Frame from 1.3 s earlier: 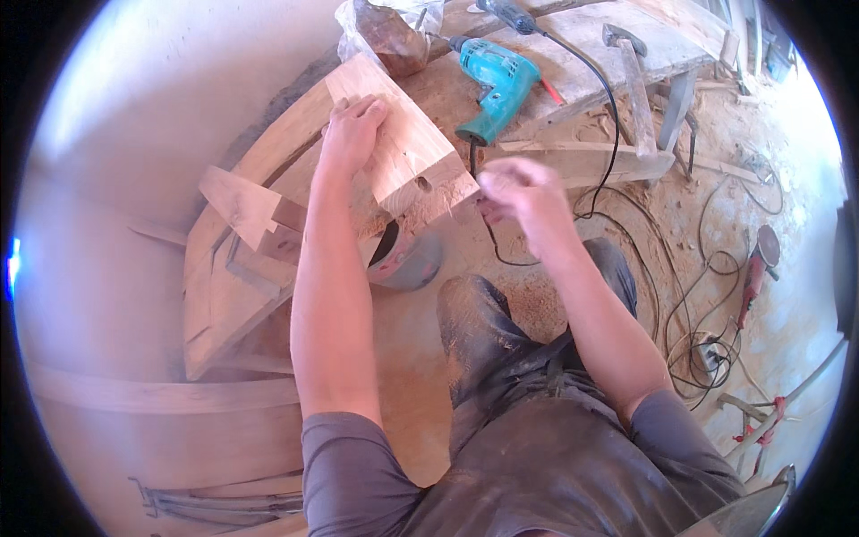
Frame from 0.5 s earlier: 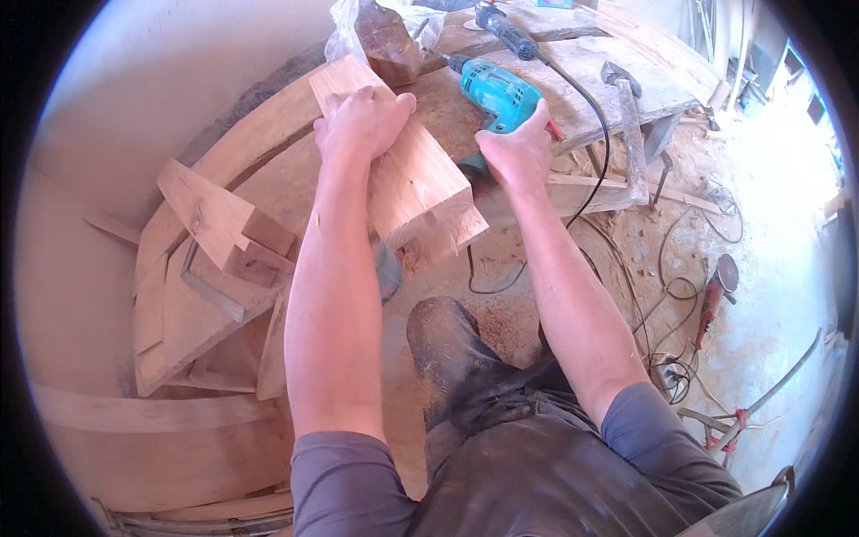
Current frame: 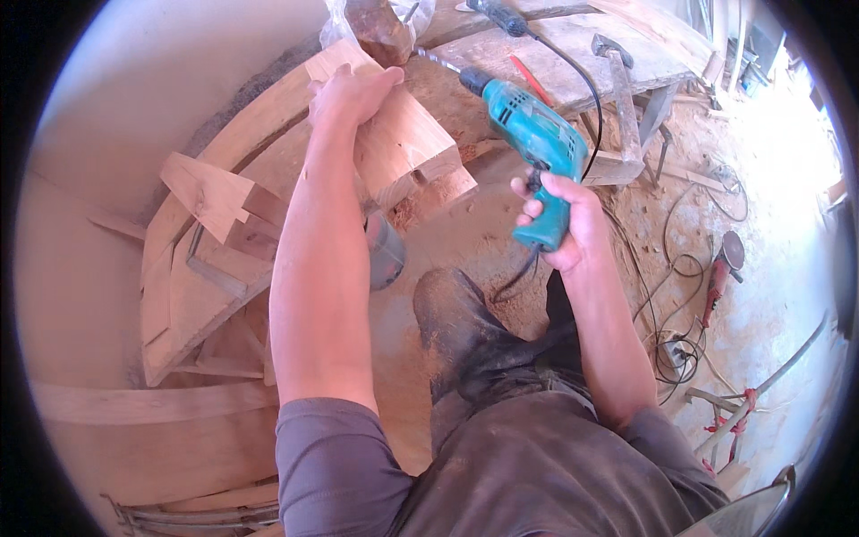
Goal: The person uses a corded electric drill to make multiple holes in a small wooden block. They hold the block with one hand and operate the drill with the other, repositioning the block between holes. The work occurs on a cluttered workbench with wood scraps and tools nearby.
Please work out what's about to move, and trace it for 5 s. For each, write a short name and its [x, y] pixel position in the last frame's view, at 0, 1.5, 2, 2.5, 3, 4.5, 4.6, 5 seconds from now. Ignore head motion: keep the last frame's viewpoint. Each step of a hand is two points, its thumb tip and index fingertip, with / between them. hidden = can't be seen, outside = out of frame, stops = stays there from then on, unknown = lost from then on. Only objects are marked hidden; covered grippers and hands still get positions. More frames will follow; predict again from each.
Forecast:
teal corded electric drill: [540, 137] [524, 298] [518, 285] [524, 280] [539, 268] [549, 303] stops
wooden block with tenon and drilled holes: [392, 132] [378, 102] stops
left hand: [396, 78]/[338, 69] [384, 58]/[357, 67] [382, 58]/[358, 68] [385, 58]/[359, 65] stops
right hand: [545, 182]/[533, 173] [516, 356]/[521, 341] [515, 351]/[518, 343] [536, 368]/[536, 347] [570, 364]/[571, 338] [569, 393]/[577, 363] [569, 393]/[577, 364] [556, 391]/[562, 371]

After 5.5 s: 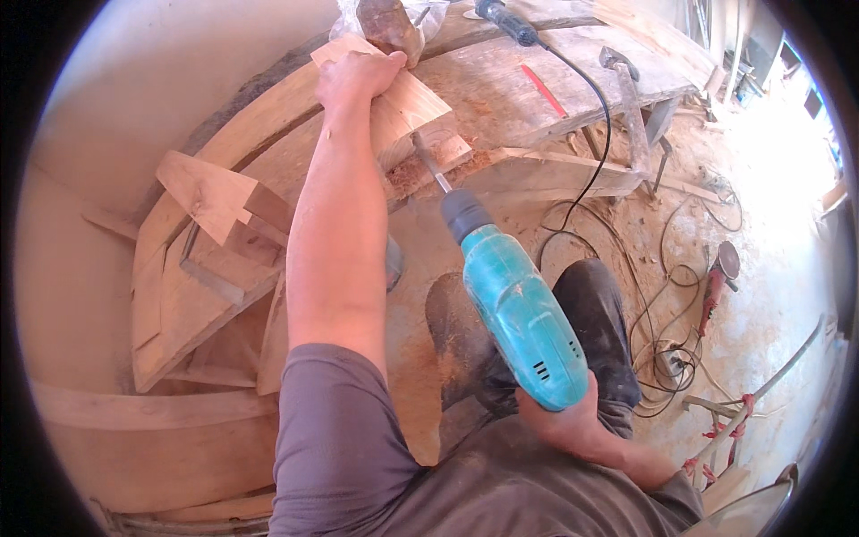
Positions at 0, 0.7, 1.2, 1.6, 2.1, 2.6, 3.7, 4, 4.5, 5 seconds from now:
teal corded electric drill: [518, 309] [568, 265] [563, 250] [538, 300] [560, 281] [592, 214] [625, 312] [620, 297] [611, 301] [610, 299]
wooden block with tenon and drilled holes: [393, 107] [404, 96] [408, 99] [400, 98] [396, 98] [392, 102] [391, 109] [378, 115] [340, 142] [339, 128]
left hand: [402, 59]/[370, 69] [412, 56]/[374, 64] [417, 56]/[378, 65] [416, 55]/[377, 64] [411, 59]/[378, 64] [412, 58]/[373, 63] [420, 68]/[388, 76] [385, 77]/[357, 84] [336, 97]/[308, 103] [333, 79]/[324, 91]
right hand: [519, 392]/[520, 372] [554, 417]/[564, 396] [585, 420]/[592, 366] [524, 420]/[530, 384] [566, 406]/[574, 379] [626, 393]/[637, 328] [601, 401]/[602, 370] [607, 383]/[606, 346] stops

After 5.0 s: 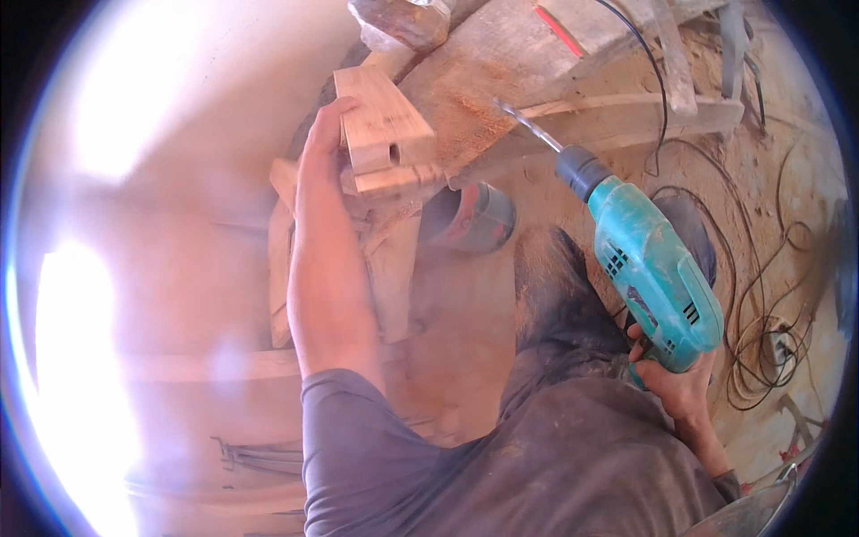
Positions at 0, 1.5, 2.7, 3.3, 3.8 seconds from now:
teal corded electric drill: [651, 266] [596, 237] [562, 169] [547, 168] [571, 241]
wooden block with tenon and drilled holes: [385, 132] [430, 92] [441, 80] stops
left hand: [359, 100]/[364, 105] [415, 50]/[394, 60] [422, 44]/[408, 59] stops
right hand: [640, 363]/[646, 317] [605, 324]/[606, 310] [583, 339]/[591, 288] [579, 336]/[583, 291] [576, 350]/[588, 310]

